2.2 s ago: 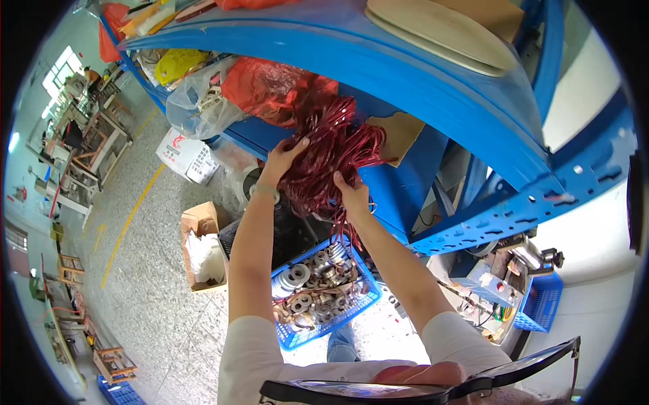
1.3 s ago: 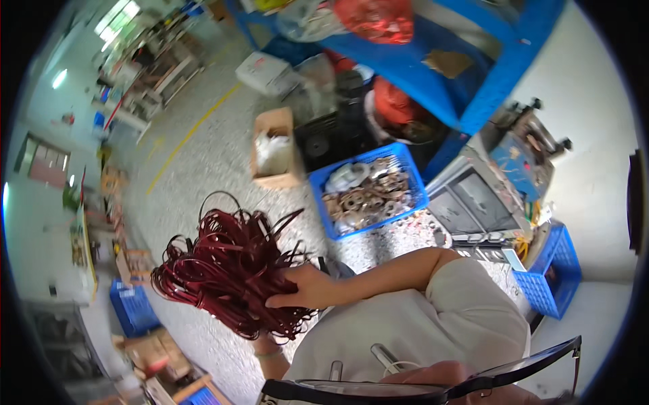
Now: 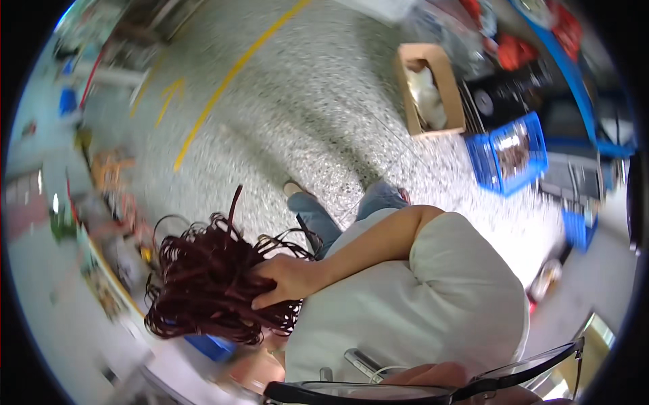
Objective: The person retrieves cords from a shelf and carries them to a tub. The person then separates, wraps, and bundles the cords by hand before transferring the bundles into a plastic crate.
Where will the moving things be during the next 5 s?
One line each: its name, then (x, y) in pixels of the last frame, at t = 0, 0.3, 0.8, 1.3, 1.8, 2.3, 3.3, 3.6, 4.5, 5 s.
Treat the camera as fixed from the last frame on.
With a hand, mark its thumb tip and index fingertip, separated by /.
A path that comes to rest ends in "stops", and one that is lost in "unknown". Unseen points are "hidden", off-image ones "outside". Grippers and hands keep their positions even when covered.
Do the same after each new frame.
large bunch of dark red cords: (218, 283) (195, 195) (317, 217) (355, 283) hidden hidden (182, 257) (138, 228) (72, 152) (63, 139)
left hand: (234, 298)/(219, 287) (193, 229)/(190, 214) (283, 226)/(299, 220) unknown
right hand: (258, 305)/(252, 284) (217, 239)/(227, 224) (328, 267)/(338, 255) (360, 323)/(357, 318) (430, 220)/(430, 222) (404, 209)/(408, 209) (179, 250)/(178, 243) (130, 217)/(132, 216) (69, 145)/(71, 145) (60, 131)/(62, 133)

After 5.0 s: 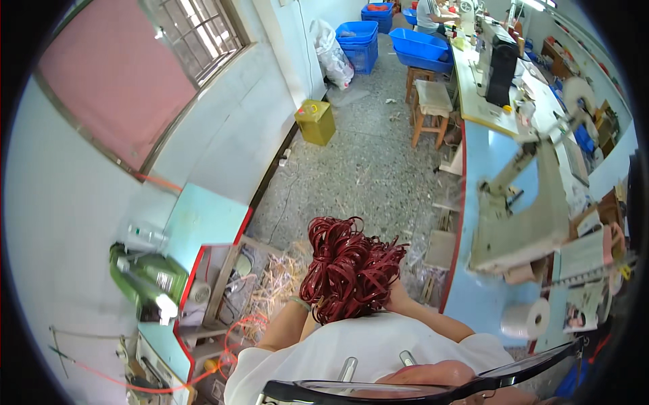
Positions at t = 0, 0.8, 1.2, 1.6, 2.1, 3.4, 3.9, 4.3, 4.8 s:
large bunch of dark red cords: (351, 270) (364, 82) (376, 57) (402, 35) (422, 43) (419, 56) stops
small hank of dark red cord: hidden hidden hidden hidden hidden (427, 24) (423, 20) (426, 6) (427, 2)
right hand: (381, 272)/(369, 267) (379, 73)/(373, 75) (389, 52)/(384, 51) (415, 31)/(410, 31) (432, 41)/(431, 42) (424, 28)/(426, 32) (421, 22)/(424, 25) (427, 1)/(424, 3) outside

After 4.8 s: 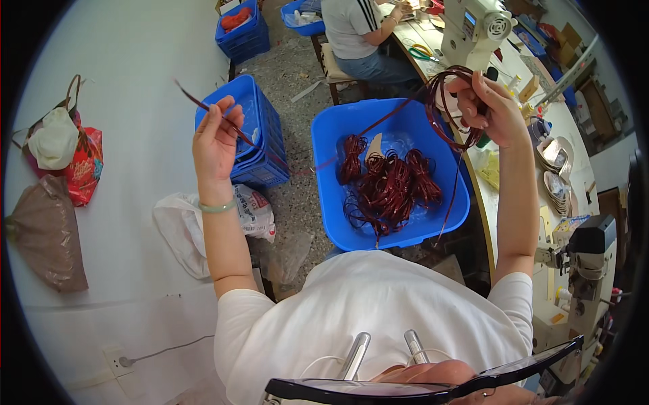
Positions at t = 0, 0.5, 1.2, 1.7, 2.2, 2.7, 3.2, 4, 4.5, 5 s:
small hank of dark red cord: (451, 106) (225, 166) (283, 201) (292, 200) (300, 190) (289, 197) (262, 221) (180, 250) (159, 318) (238, 253)
hank of dark red cord: hidden (351, 188) (368, 214) (367, 201) (375, 190) (363, 183) (300, 204) (177, 258) (178, 306) (245, 238)
left hand: (208, 108)/(223, 101) (124, 177)/(132, 165) (271, 207)/(275, 207) (376, 197)/(379, 207) (373, 182)/(381, 177) (356, 170)/(357, 164) (292, 194)/(318, 184) (189, 260)/(188, 246) (108, 346)/(105, 339) (202, 242)/(212, 236)
right hand: (478, 71)/(450, 87) (391, 5)/(383, 2) (381, 230)/(389, 227) (406, 156)/(408, 153) (394, 180)/(397, 178) (391, 167)/(391, 160) (364, 152)/(358, 153) (210, 262)/(211, 257) (261, 264)/(250, 248) (396, 183)/(406, 177)

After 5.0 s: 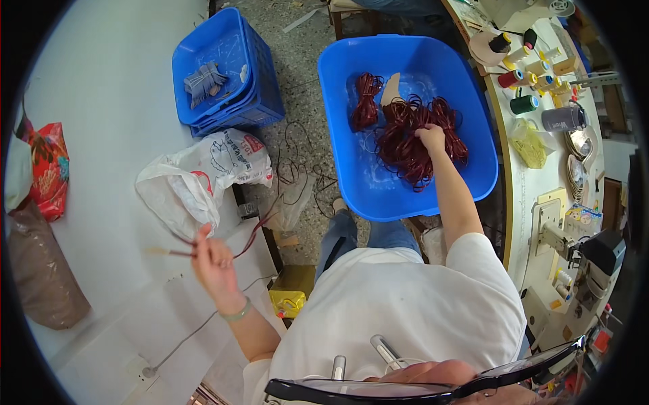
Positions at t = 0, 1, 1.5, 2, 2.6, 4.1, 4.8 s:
small hank of dark red cord: (245, 243) (254, 205) (227, 242) (225, 237) (222, 236) hidden (215, 261)
hank of dark red cord: (422, 132) (294, 182) (255, 233) (258, 239) (235, 228) (218, 235) (227, 250)
left hand: (199, 239)/(209, 227) (277, 187)/(287, 172) (241, 230)/(252, 222) (243, 226)/(252, 219) (236, 232)/(236, 231) (226, 237)/(218, 238) (225, 252)/(226, 248)
right hand: (418, 133)/(428, 128) (317, 199)/(310, 182) (271, 232)/(261, 229) (267, 237)/(256, 238) (254, 238)/(253, 230) (234, 246)/(228, 241) (243, 263)/(243, 250)

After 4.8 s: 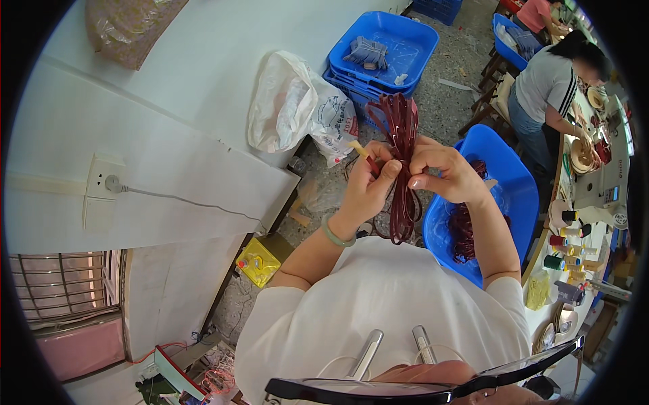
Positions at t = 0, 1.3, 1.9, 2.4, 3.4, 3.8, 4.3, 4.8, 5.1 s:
small hank of dark red cord: (370, 162) (310, 122) (335, 76) (408, 163) (401, 165) (389, 163) (372, 161) (363, 174) (351, 151)
hank of dark red cord: (403, 165) (434, 60) (371, 176) (434, 175) hidden hidden hidden hidden hidden
hank of dark red cord: hidden hidden hidden hidden (474, 199) (448, 180) (412, 170) (398, 171) (386, 175)
left hand: (398, 164)/(389, 163) (325, 124)/(326, 111) (369, 84)/(378, 64) (375, 98)/(388, 94) (425, 173)/(427, 175) (450, 187)/(447, 171) (403, 166)/(408, 157) (397, 172)/(396, 168) (381, 161)/(385, 161)
right hand: (410, 184)/(419, 176) (460, 74)/(453, 79) (411, 62)/(402, 62) (520, 118)/(515, 101) (486, 199)/(489, 195) (467, 194)/(464, 179) (438, 178)/(441, 169) (414, 175)/(419, 170) (406, 181)/(412, 179)

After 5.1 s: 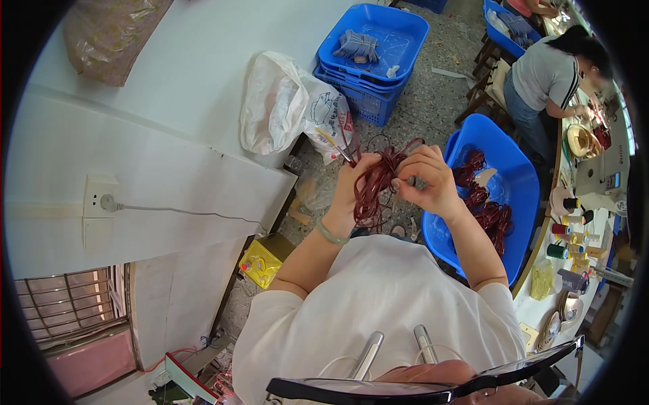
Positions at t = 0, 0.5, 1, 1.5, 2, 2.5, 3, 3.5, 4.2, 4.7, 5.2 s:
small hank of dark red cord: (343, 153) (327, 149) (329, 139) (378, 135) (291, 157) (371, 165) (377, 186) (384, 190) (463, 180) (398, 157) (383, 175)
hank of dark red cord: (379, 175) (364, 156) (371, 131) (384, 177) (347, 163) (397, 173) (401, 190) (403, 194) hidden hidden hidden
thick hank of dark red cord: hidden hidden hidden hidden (474, 227) (473, 236) (482, 194) (474, 191) stops
hank of dark red cord: hidden hidden hidden hidden hidden hidden (481, 234) (475, 233) (505, 211) (438, 184) (397, 198)
left hand: (374, 161)/(378, 160) (347, 155)/(360, 149) (343, 140)/(359, 138) (396, 147)/(402, 153) (33, 271)/(33, 285) (322, 91)/(333, 117) (337, 119)/(346, 139) (347, 123)/(355, 140) (481, 197)/(477, 204) (425, 180)/(416, 178) (378, 181)/(372, 175)
right hand: (401, 181)/(407, 179) (394, 167)/(392, 157) (381, 144)/(376, 136) (396, 136)/(396, 132) (492, 207)/(495, 209) (478, 229)/(485, 226) (481, 193)/(486, 189) (472, 244)/(475, 248) (486, 233)/(492, 209) (434, 191)/(435, 177) (386, 185)/(385, 182)

